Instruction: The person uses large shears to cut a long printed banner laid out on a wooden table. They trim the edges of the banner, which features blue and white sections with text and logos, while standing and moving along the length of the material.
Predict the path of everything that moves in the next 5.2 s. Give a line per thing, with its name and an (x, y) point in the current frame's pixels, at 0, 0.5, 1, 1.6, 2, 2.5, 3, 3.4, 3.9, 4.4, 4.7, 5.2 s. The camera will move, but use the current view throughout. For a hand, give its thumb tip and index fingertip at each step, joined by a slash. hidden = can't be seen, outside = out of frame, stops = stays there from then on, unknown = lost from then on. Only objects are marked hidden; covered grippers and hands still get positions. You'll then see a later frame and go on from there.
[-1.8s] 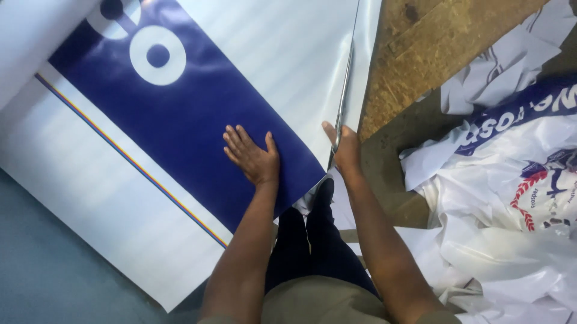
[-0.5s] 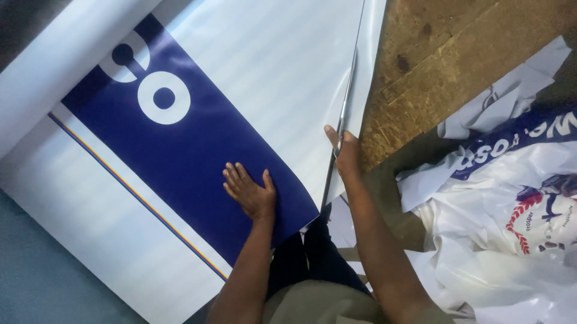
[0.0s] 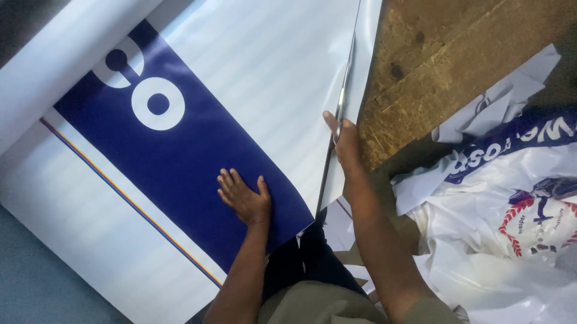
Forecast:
large metal shears: (342, 97) (344, 87) (347, 76) (352, 52) (355, 42) (358, 24) outside outside outside (364, 2) outside outside
left hand: (262, 176)/(233, 170) (261, 176)/(233, 170) (262, 176)/(233, 170) (261, 177)/(233, 171) (262, 179)/(234, 172) (260, 181)/(232, 172) (261, 180)/(233, 172) (261, 180)/(233, 172) (258, 170)/(233, 163) (272, 62)/(243, 58) stops
right hand: (322, 110)/(330, 131) (326, 105)/(332, 123) (327, 94)/(335, 110) (332, 71)/(338, 89) (337, 58)/(343, 77) (338, 43)/(345, 66) (345, 8)/(345, 28) (348, 24)/(352, 36) (347, 21)/(351, 40) (342, 27)/(347, 44) outside/(351, 17) outside/(356, 15)

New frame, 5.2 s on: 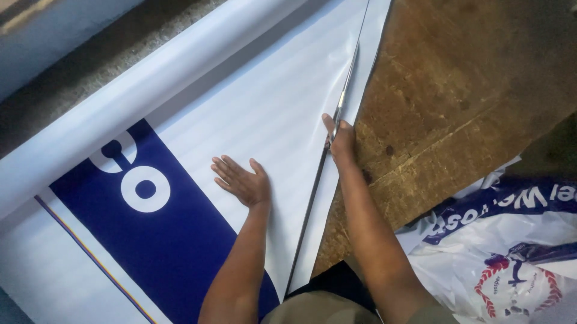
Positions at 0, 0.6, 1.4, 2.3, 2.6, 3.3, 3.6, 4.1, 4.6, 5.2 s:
large metal shears: (342, 99) (349, 79) (354, 58) (360, 41) (362, 32) (370, 9) (370, 6) (354, 77) (376, 87) (413, 178)
blue and white printed banner: (185, 187) (185, 187) (185, 187) (185, 187) (185, 187) (185, 187) (185, 187) (196, 178) (217, 194) (256, 254)
left hand: (251, 162)/(223, 158) (252, 161)/(223, 157) (252, 162)/(223, 157) (252, 162)/(224, 157) (253, 162)/(224, 157) (253, 163)/(225, 156) (254, 162)/(225, 156) (258, 158)/(228, 154) (271, 177)/(241, 174) (316, 256)/(289, 251)
right hand: (323, 116)/(328, 132) (331, 94)/(335, 110) (336, 72)/(340, 90) (341, 56)/(345, 73) (344, 46)/(347, 63) (352, 24)/(354, 41) (352, 22)/(356, 39) (345, 102)/(348, 104) (367, 124)/(369, 125) (396, 204)/(393, 206)

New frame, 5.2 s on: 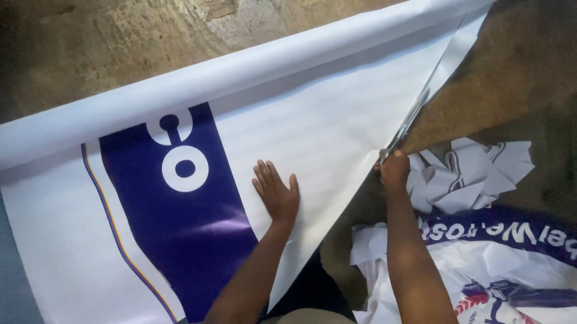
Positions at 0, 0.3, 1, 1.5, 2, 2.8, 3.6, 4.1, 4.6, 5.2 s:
large metal shears: (405, 126) (422, 154) (432, 186) (447, 239) (399, 101) (362, 79) (363, 79) (366, 82) stops
blue and white printed banner: (234, 162) (255, 186) (275, 186) (295, 164) (293, 147) (299, 117) (299, 103) (288, 94) (278, 85) (267, 88)
left hand: (293, 176)/(268, 162) (310, 214)/(286, 197) (259, 149)/(252, 125) (294, 136)/(293, 115) (273, 91)/(270, 79) (252, 54)/(244, 39) (249, 21)/outside (262, 16)/outside outside outside
right hand: (383, 152)/(380, 156) (396, 180)/(397, 186) (409, 207)/(409, 213) (421, 251)/(416, 250) (383, 131)/(394, 127) (353, 107)/(373, 103) (355, 106)/(376, 101) stops

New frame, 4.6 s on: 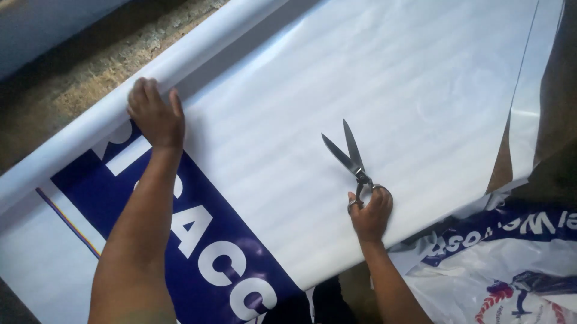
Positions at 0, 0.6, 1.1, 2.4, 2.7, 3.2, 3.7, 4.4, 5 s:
large metal shears: (357, 167) (359, 169) (359, 172) (376, 221) (332, 317) outside outside outside outside
blue and white printed banner: (266, 167) (255, 163) (258, 162) (270, 196) (270, 196) (271, 209) (268, 223) (260, 237) (260, 234)
left hand: (175, 93)/(151, 79) (85, 59)/(54, 55) (109, 75)/(87, 50) outside outside/(236, 323) (218, 320)/(222, 306) outside outside outside
right hand: (351, 192)/(372, 187) (352, 192)/(373, 187) (353, 192)/(373, 186) (362, 252)/(374, 248) outside outside outside outside outside

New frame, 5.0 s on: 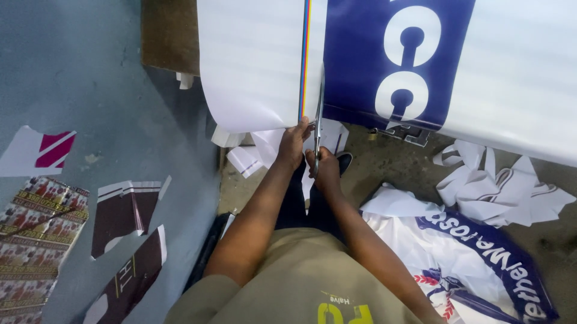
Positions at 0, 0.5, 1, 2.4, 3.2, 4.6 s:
large metal shears: (318, 122) (318, 114) (322, 95) (328, 8) outside outside
blue and white printed banner: (397, 67) (397, 67) (398, 66) (404, 39) (407, 26) outside
right hand: (306, 150)/(310, 160) (307, 141)/(310, 155) (309, 126)/(312, 136) (316, 46)/(318, 54) outside outside

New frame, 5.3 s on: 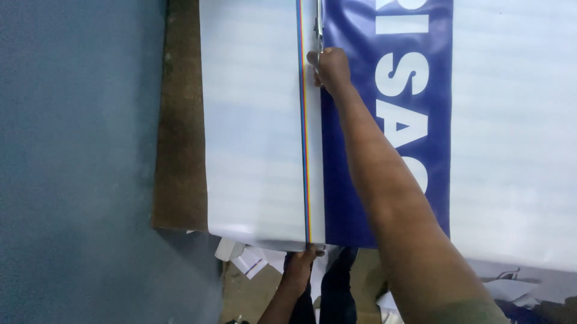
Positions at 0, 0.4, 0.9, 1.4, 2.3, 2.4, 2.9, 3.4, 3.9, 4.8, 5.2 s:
large metal shears: (319, 31) (319, 43) (428, 203) (456, 219) outside outside outside outside outside outside outside
blue and white printed banner: (392, 126) (396, 129) (400, 132) (389, 124) (392, 96) stops
left hand: (311, 241)/(322, 243) (336, 243)/(331, 244) (332, 239)/(328, 241) (298, 237)/(294, 246) (322, 270)/(309, 264) (354, 281)/(343, 277) (545, 314)/(545, 296) outside outside outside outside
right hand: (314, 58)/(317, 68) (314, 74)/(315, 87) (415, 246)/(422, 244) (443, 257)/(454, 255) outside outside outside outside outside outside outside

